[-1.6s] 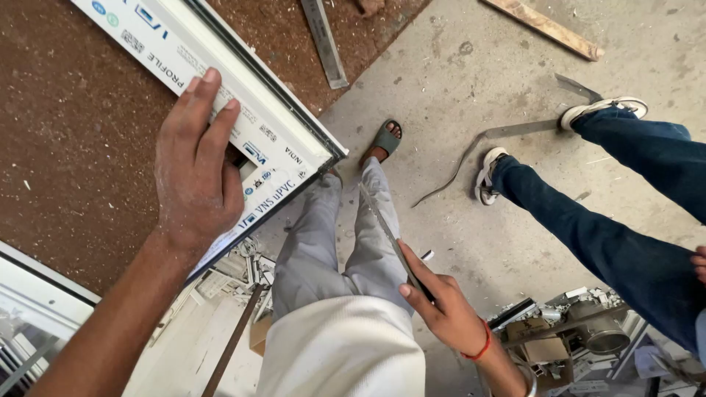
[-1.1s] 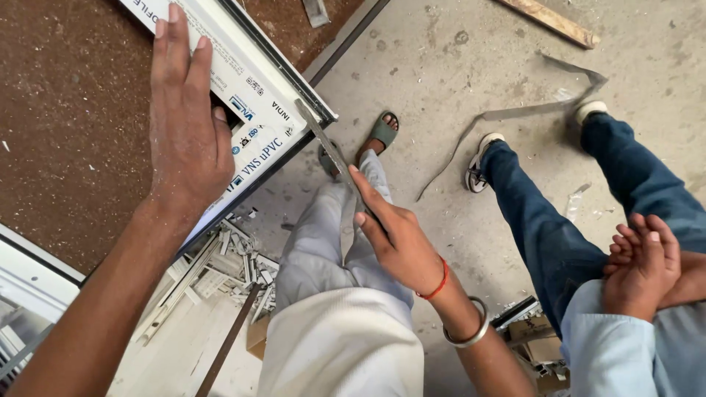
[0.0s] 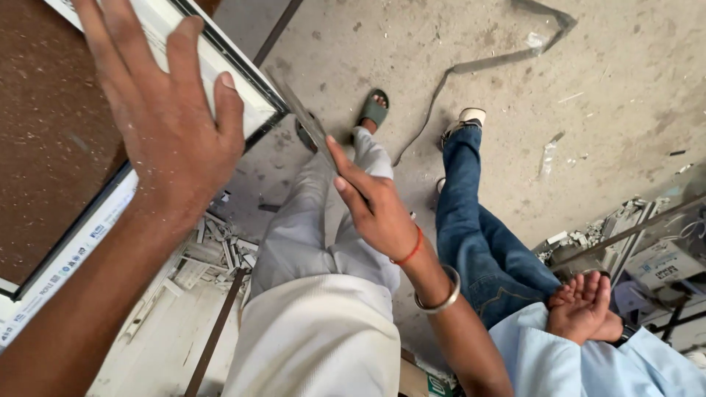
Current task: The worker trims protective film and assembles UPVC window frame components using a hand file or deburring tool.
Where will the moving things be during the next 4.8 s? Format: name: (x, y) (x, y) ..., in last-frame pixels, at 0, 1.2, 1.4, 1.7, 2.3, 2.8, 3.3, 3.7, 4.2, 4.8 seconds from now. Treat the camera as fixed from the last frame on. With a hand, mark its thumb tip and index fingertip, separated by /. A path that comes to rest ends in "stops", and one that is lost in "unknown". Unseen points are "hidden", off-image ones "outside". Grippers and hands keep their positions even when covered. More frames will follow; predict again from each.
flat metal hand file: (314, 132) (305, 111) (302, 105) (289, 85) (325, 143) (318, 140) (328, 132) (319, 122) (284, 83) (311, 116)
white uPVC window frame: (121, 110) (73, 23) (76, 20) (99, 34) (108, 24) (99, 34) (107, 31) (78, 3) (54, 16) (118, 42)
left hand: (205, 102)/(183, 49) (197, 58)/(177, 20) (199, 62)/(177, 23) (197, 55)/(181, 34) (193, 59)/(181, 42) (194, 59)/(183, 31) (198, 54)/(183, 37) (200, 44)/(190, 38) (192, 53)/(178, 22) (175, 75)/(165, 56)
right hand: (337, 184)/(330, 142) (335, 164)/(323, 109) (337, 169)/(326, 114) (318, 156)/(311, 97) (354, 190)/(342, 144) (351, 196)/(339, 146) (352, 180)/(341, 126) (350, 173)/(334, 119) (318, 150)/(306, 90) (336, 170)/(329, 110)

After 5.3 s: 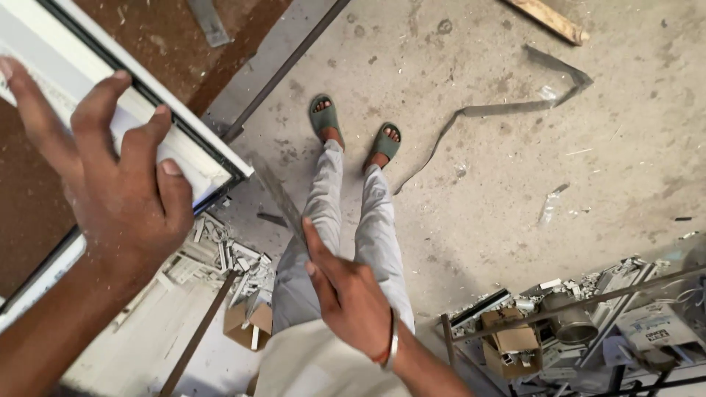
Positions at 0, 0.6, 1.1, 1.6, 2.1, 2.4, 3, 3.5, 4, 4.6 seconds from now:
flat metal hand file: (292, 215) (283, 185) (292, 220) (285, 191) (312, 236) (309, 230) (309, 237) (319, 212) (286, 212) (285, 227)
white uPVC window frame: (99, 138) (95, 124) (101, 111) (117, 136) (106, 136) (118, 132) (88, 136) (83, 146) (95, 139) (97, 159)
left hand: (158, 160)/(146, 135) (170, 135)/(158, 109) (159, 151)/(149, 127) (157, 151)/(151, 123) (153, 153)/(154, 120) (158, 141)/(152, 113) (154, 146)/(157, 124) (161, 149)/(157, 118) (151, 150)/(146, 125) (149, 152)/(141, 125)
right hand: (311, 268)/(306, 216) (310, 245)/(308, 190) (310, 287)/(311, 228) (300, 250)/(301, 196) (328, 255)/(307, 223) (324, 248)/(303, 215) (313, 265)/(308, 227) (330, 264)/(329, 216) (298, 264)/(303, 210) (284, 258)/(297, 229)

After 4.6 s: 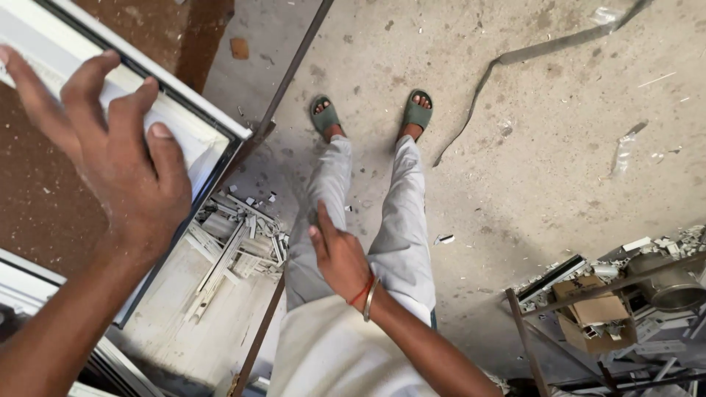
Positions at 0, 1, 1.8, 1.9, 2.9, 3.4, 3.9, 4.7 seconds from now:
flat metal hand file: (309, 198) (251, 107) (257, 103) (245, 114) (261, 85) (230, 126) (263, 116) (266, 48)
white uPVC window frame: (110, 143) outside (31, 192) (23, 192) outside outside (0, 189) outside
left hand: (154, 130)/(146, 107) (143, 130)/(144, 121) (147, 122)/(166, 119) (148, 119)/(164, 118) (157, 114)/(167, 109) (157, 111)/(153, 100) (153, 119)/(160, 106) (157, 125)/(164, 116)
right hand: (312, 230)/(322, 200) (229, 151)/(258, 104) (244, 137)/(268, 96) (232, 155)/(259, 113) (253, 119)/(273, 69) (227, 150)/(258, 106) (247, 155)/(267, 117) (271, 86)/(287, 42)

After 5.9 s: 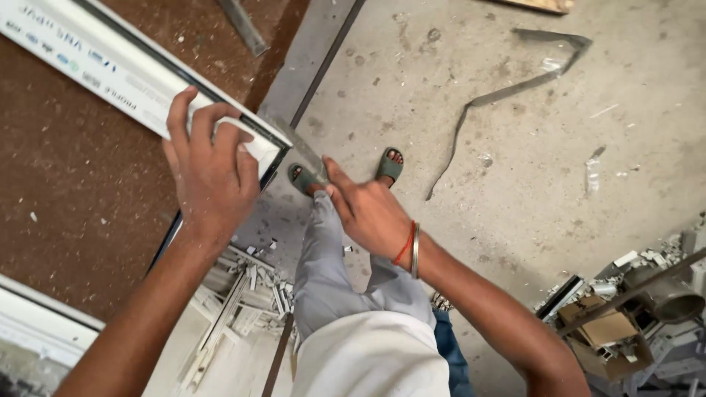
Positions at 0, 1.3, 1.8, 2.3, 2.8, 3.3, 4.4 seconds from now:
flat metal hand file: (309, 154) (356, 177) (331, 199) (345, 181) (327, 161) (337, 174) (335, 168)
white uPVC window frame: (121, 171) (142, 147) (132, 145) (133, 164) (156, 146) (157, 154) (148, 149)
right hand: (330, 189)/(328, 155) (377, 201)/(366, 174) (340, 232)/(331, 213) (364, 204)/(354, 178) (354, 189)/(345, 159) (361, 209)/(350, 176) (363, 197)/(350, 166)

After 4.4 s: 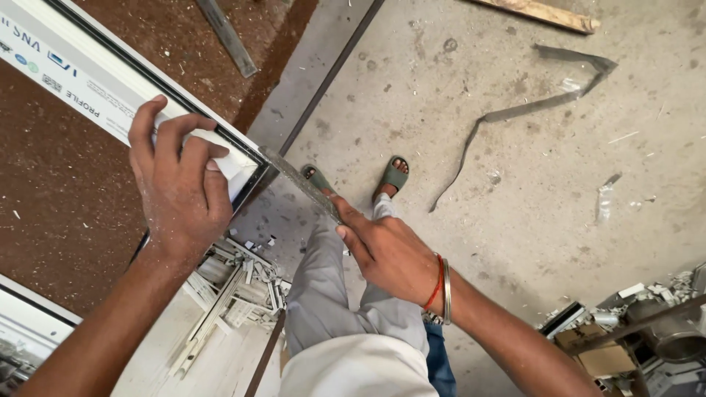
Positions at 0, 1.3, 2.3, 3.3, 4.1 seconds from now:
flat metal hand file: (314, 195) (322, 200) (320, 200) (309, 171) (301, 144)
white uPVC window frame: (110, 165) (124, 143) (120, 145) (139, 162) (141, 194)
left hand: (209, 171)/(217, 165) (201, 164)/(212, 162) (210, 164)/(216, 164) (208, 170)/(210, 174) (196, 176)/(209, 164)
right hand: (341, 230)/(332, 193) (346, 234)/(335, 197) (352, 242)/(340, 202) (316, 204)/(326, 186) (276, 165)/(280, 161)

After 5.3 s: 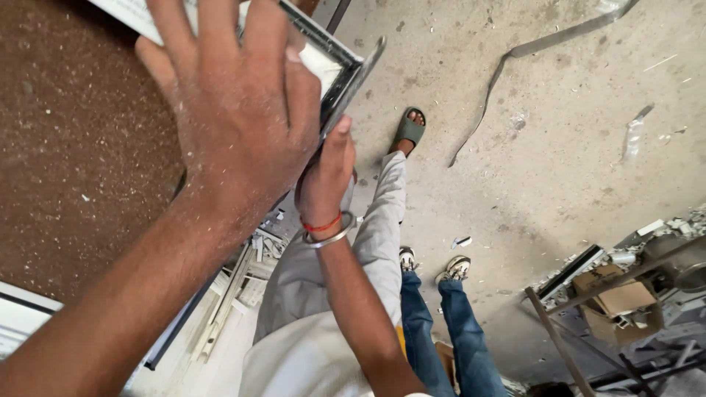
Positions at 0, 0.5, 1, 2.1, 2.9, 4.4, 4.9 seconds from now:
flat metal hand file: (346, 101) (391, 113) (375, 70) (487, 248) (428, 207) (423, 125) (419, 96)
white uPVC window frame: (154, 132) (94, 159) (137, 157) (23, 257) outside outside outside
left hand: (276, 77)/(276, 45) (279, 51)/(253, 7) (260, 56)/(256, 8) (250, 87)/(202, 20) (103, 390)/(65, 392) unknown
right hand: (349, 127)/(315, 136) (400, 144)/(397, 89) (392, 100)/(385, 45) (484, 263)/(484, 251) (424, 178)/(419, 183) (369, 132)/(388, 132) (360, 120)/(379, 117)

